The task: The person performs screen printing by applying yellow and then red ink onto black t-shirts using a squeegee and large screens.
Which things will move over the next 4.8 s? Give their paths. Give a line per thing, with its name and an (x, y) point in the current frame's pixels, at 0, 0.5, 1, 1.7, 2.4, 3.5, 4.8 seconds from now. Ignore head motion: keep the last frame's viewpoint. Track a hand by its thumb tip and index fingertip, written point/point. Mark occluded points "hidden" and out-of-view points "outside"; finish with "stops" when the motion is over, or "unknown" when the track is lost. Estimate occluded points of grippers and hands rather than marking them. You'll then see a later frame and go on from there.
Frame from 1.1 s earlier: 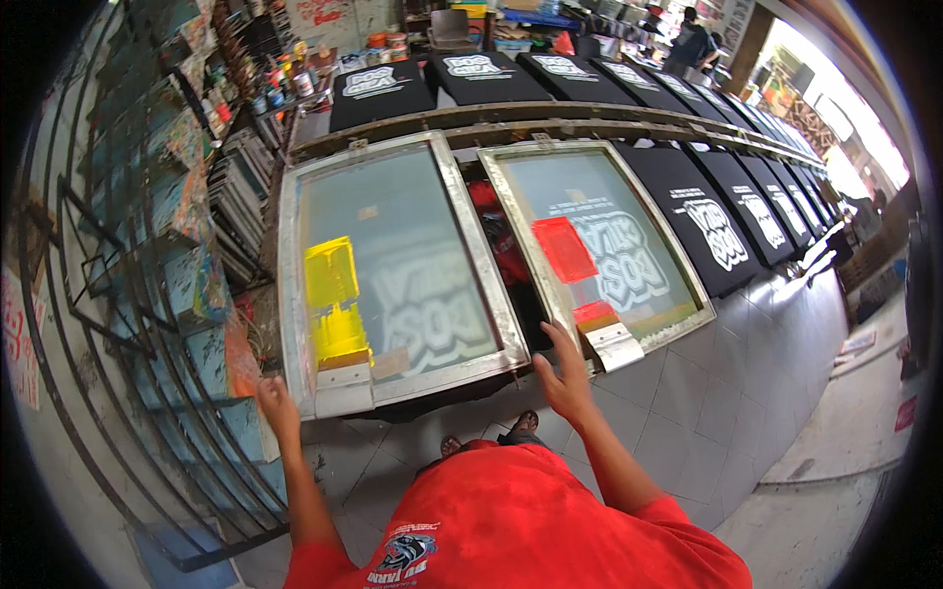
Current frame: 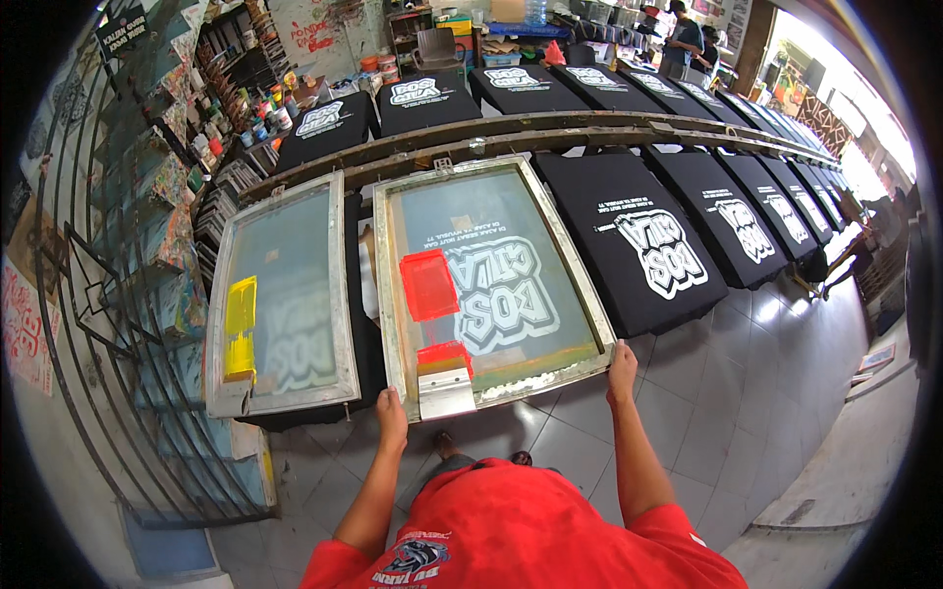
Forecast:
printing screen with red ink: (486, 280) (484, 279) (480, 280) (477, 283) (465, 284) (479, 279) (482, 279)
metal squeegee with red ink: (445, 389) (445, 389) (445, 389) (438, 358) (438, 377) (579, 355) (582, 360)
right hand: (621, 342)/(608, 348) (624, 344)/(611, 354) (588, 366)/(602, 346) (463, 365)/(453, 349) (464, 387)/(455, 378) (588, 362)/(583, 348) (588, 368)/(582, 354)

